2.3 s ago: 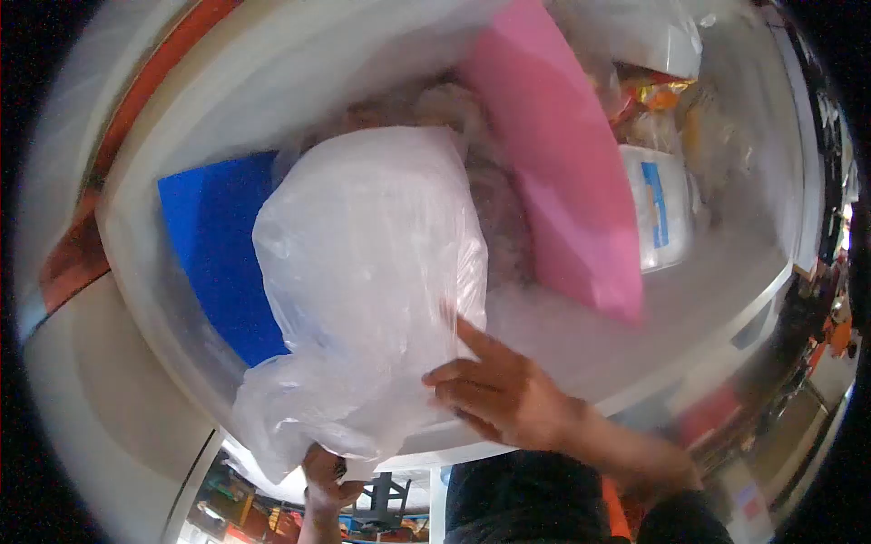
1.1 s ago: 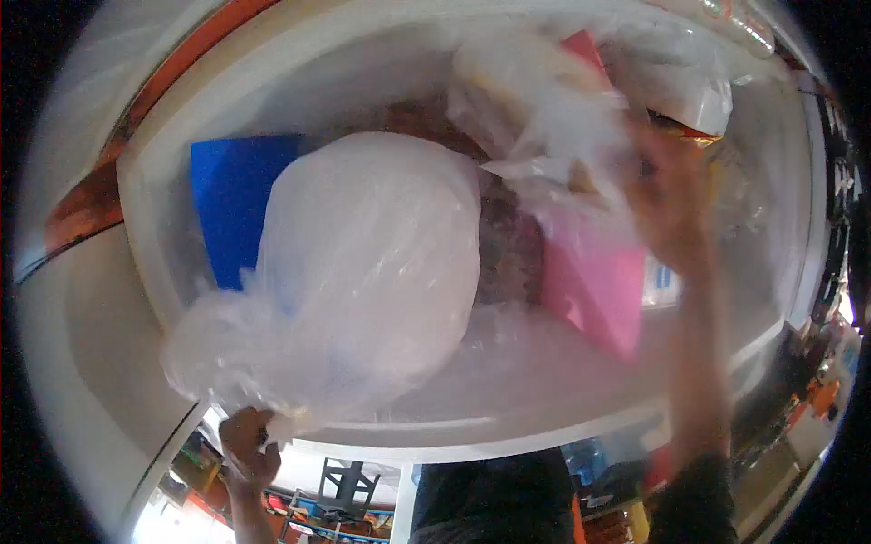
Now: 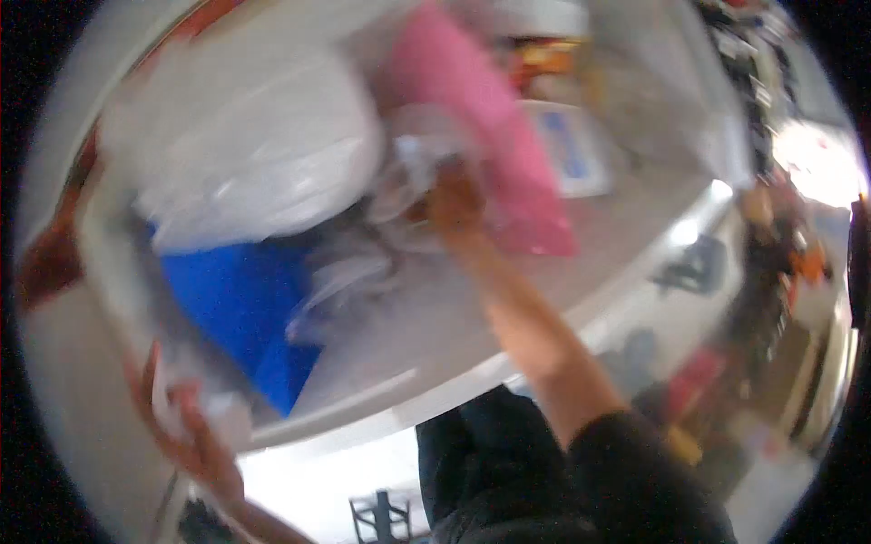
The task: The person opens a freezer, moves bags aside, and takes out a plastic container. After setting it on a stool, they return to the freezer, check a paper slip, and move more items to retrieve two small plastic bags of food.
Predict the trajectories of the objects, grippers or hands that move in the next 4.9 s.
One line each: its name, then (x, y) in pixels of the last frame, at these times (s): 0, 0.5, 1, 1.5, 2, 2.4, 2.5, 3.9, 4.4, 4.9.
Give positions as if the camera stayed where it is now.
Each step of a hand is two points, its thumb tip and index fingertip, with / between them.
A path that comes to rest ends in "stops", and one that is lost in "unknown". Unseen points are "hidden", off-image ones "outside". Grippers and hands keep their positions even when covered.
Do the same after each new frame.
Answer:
printed paper slip: (201, 405) outside outside (686, 410) (690, 328) (735, 300) (744, 299) (670, 192) (665, 180) (678, 141)
flat brown food packet: (411, 184) (449, 178) (744, 353) (732, 294) (724, 269) hidden hidden hidden hidden hidden
left hand: (183, 388)/(144, 343) outside outside (669, 378)/(650, 369) (696, 328)/(690, 313) (734, 302)/(737, 283) (742, 304)/(745, 281) (674, 170)/(651, 157) (669, 160)/(645, 145) (684, 127)/(667, 104)
right hand: (437, 191)/(445, 173) (427, 220)/(440, 197) (759, 371)/(755, 357) (736, 303)/(734, 300) (719, 277)/(719, 276) (726, 279)/(721, 273) (740, 292)/(736, 279) (618, 154)/(627, 137) (666, 131)/(660, 133) (702, 150)/(683, 123)

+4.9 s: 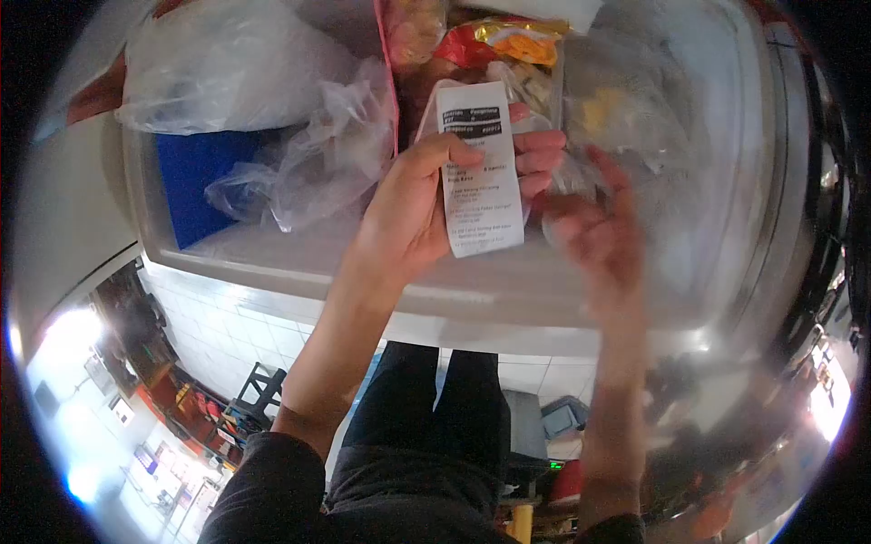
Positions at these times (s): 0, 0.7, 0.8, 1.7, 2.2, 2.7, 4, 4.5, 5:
printed paper slip: (479, 170) (517, 210) (511, 198) (362, 142) (317, 171) (233, 188) (247, 173) (242, 168) (249, 125)
clear bag with yellow food: (626, 112) (626, 112) (626, 112) (522, 92) (396, 150) (312, 166) (334, 141) (334, 128) (345, 90)
white tub lined with plastic: (544, 11) (544, 11) (544, 11) (544, 11) (544, 11) outside (510, 44) (509, 87) (524, 14)
left hand: (479, 146)/(523, 111) (544, 210)/(548, 154) (527, 197)/(541, 156) (391, 155)/(389, 134) (366, 177)/(348, 167) (281, 193)/(258, 182) (297, 179)/(278, 163) (290, 174)/(265, 157) (308, 120)/(283, 105)
right hand: (558, 218)/(576, 163) (531, 285)/(527, 272) (545, 280)/(540, 268) (569, 180)/(571, 165) (443, 237)/(438, 205) (552, 10)/outside (519, 99)/(516, 85) (538, 158)/(533, 140) (521, 22)/(515, 10)

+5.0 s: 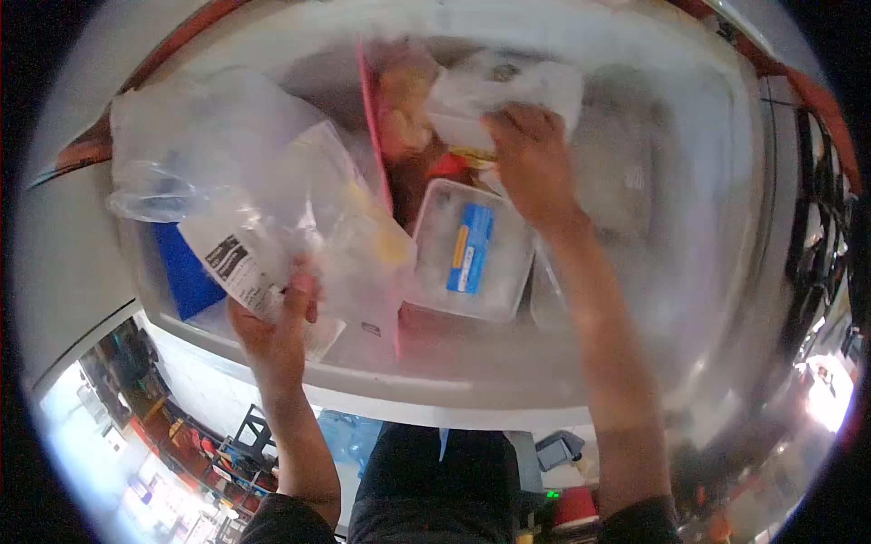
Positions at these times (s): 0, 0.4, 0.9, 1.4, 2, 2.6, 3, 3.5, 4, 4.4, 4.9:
printed paper slip: (252, 276) (257, 305) (282, 321) (275, 318) (283, 330) (261, 326) (249, 324) (247, 326) (257, 330) stops
clear bag with yellow food: (333, 224) (332, 248) (372, 271) (357, 271) (366, 272) (337, 276) (313, 281) (308, 285) (327, 285) (339, 276) (328, 285)
translucent bag of yellow food rolls: hidden hidden hidden hidden hidden hidden hidden hidden (628, 282) (611, 277) (614, 303)
left hand: (304, 273)/(279, 251) (297, 294)/(268, 259) (322, 313)/(293, 273) (311, 311)/(273, 269) (322, 324)/(284, 282) (301, 324)/(270, 290) (283, 323)/(260, 295) (277, 324)/(255, 294) (290, 328)/(263, 293) stops
right hand: (499, 132)/(493, 119) (625, 200)/(649, 189) (641, 223)/(636, 226) (627, 213)/(633, 222) (616, 225)/(633, 221) (505, 174)/(530, 163) (515, 187)/(515, 180) (593, 272)/(624, 243) (645, 277)/(653, 264) (597, 257)/(595, 241) (590, 369)/(591, 361)

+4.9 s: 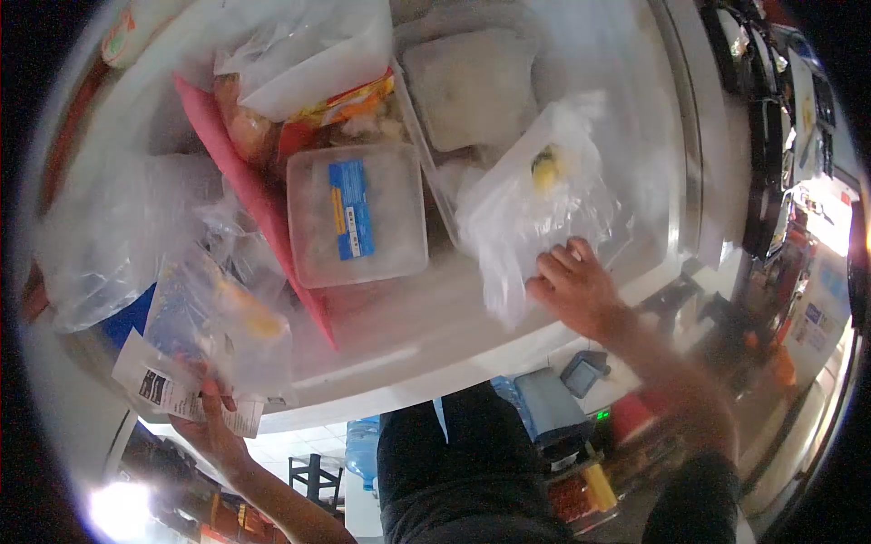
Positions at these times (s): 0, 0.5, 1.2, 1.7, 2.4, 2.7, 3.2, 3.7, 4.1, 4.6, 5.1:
printed paper slip: (181, 389) (183, 388) (183, 391) (195, 400) (184, 392) (179, 387) (186, 390) (200, 392) (203, 391) (191, 390) (199, 387)
clear bag with yellow food: (220, 320) (233, 308) (235, 319) (253, 308) (241, 308) (239, 296) (251, 293) (256, 293) (262, 285) (251, 296) (285, 293)
translucent bag of yellow food rolls: (538, 204) (441, 143) (381, 191) stops
empty clear plastic bag: hidden hidden hidden (491, 205) (493, 203) (528, 236) (557, 99) (529, 58) (513, 80) (542, 207) (526, 408)
left hand: (205, 376)/(175, 353) (211, 380)/(176, 356) (210, 376)/(177, 351) (220, 374)/(175, 349) (216, 369)/(177, 345) (211, 368)/(174, 346) (218, 369)/(173, 343) (231, 367)/(183, 335) (227, 359)/(185, 330) (221, 363)/(179, 336) (210, 396)/(170, 336)
right hand: (545, 289)/(542, 281) (468, 247)/(468, 237) (524, 178)/(529, 181) (496, 209)/(499, 206) (437, 236)/(446, 216) (526, 213)/(528, 214) (572, 130)/(585, 116) (537, 91)/(545, 67) (531, 79)/(533, 81) (564, 248)/(571, 217) (537, 414)/(546, 402)

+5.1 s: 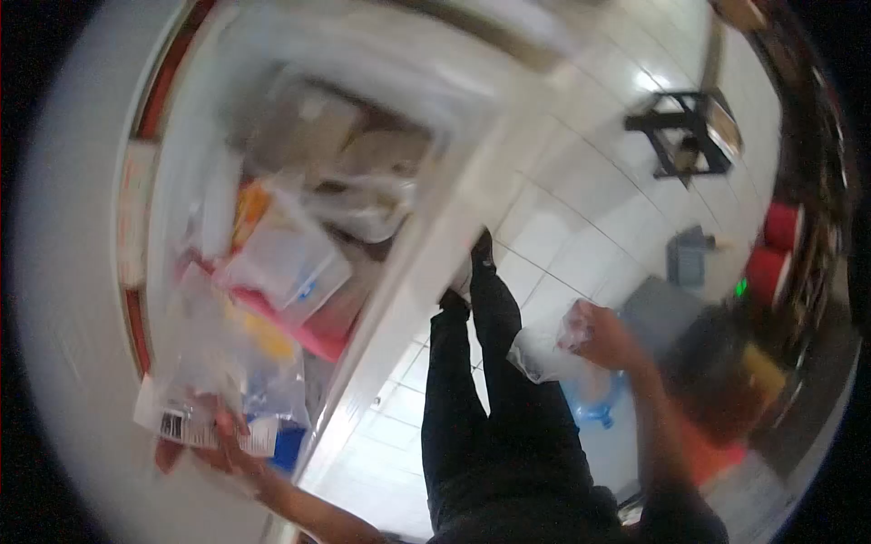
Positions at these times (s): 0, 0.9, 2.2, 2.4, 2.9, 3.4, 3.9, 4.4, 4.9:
printed paper slip: (201, 424) (703, 293) (300, 393) (283, 371) (280, 362) (275, 368) (282, 371) (279, 375) (293, 391)
clear bag with yellow food: (238, 347) (699, 272) (319, 334) (302, 314) (299, 305) (288, 314) (289, 318) (288, 328) (288, 339)
empty clear plastic bag: (547, 347) (684, 342) hidden hidden hidden hidden hidden hidden hidden
small clear bag of frozen food: (384, 156) hidden (378, 129) (376, 133) (394, 144) (389, 143) (389, 138) (376, 146) (360, 152)
left hand: (199, 423)/(182, 400) (708, 282)/(697, 264) (316, 369)/(301, 387) (299, 343)/(290, 360) (297, 336)/(282, 352) (283, 341)/(278, 360) (291, 345)/(284, 357) (284, 351)/(279, 358) (288, 381)/(284, 380)
right hand: (563, 347)/(572, 327) (698, 345)/(710, 343) (381, 129)/(381, 124) (379, 143)/(378, 140) (395, 151)/(396, 145) (401, 162)/(400, 152) (417, 144)/(401, 142) (408, 133)/(401, 125) (387, 124)/(387, 126)

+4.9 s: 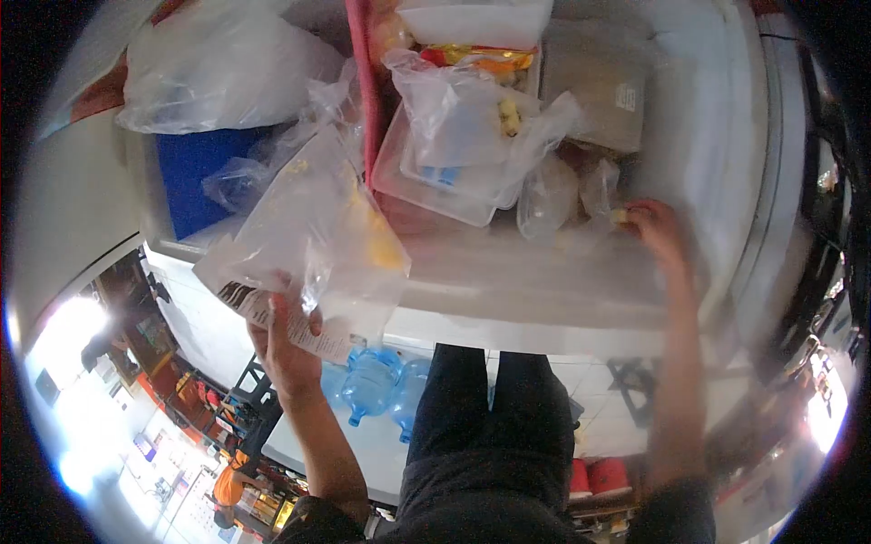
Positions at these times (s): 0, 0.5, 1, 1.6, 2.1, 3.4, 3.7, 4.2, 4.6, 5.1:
printed paper slip: (265, 306) (274, 304) (270, 299) (277, 303) (267, 299) (245, 253) (259, 272) (266, 277) (301, 335) (279, 286)
clear bag with yellow food: (324, 238) (331, 234) (331, 230) (343, 223) (336, 228) (327, 198) (351, 210) (389, 210) (466, 256) (423, 230)
translucent bag of yellow food rolls: (474, 120) (474, 120) (474, 120) (474, 120) (474, 120) (498, 131) (519, 142) (783, 290) (807, 350) (814, 334)
small clear bag of frozen food: (600, 190) (600, 190) (602, 192) (607, 191) (600, 174) hidden (643, 207) stops
yellow food rolls with dark bands: (621, 216) (565, 193) (486, 167) (486, 167) (486, 167) (499, 166) (523, 168) (746, 320) (792, 339) (798, 325)
left hand: (273, 292)/(265, 271) (283, 289)/(273, 272) (283, 288)/(265, 271) (295, 289)/(273, 275) (285, 290)/(281, 279) (270, 248)/(259, 239) (281, 261)/(258, 239) (297, 265)/(269, 231) (361, 331)/(305, 266) (338, 287)/(289, 249)
right hand: (635, 206)/(630, 202) (482, 173)/(480, 146) (605, 187)/(606, 185) (605, 202)/(610, 197) (605, 186)/(606, 189) (535, 183)/(551, 189) (569, 176)/(581, 178) (756, 349)/(762, 337) (774, 383)/(775, 374) (597, 235)/(607, 209)

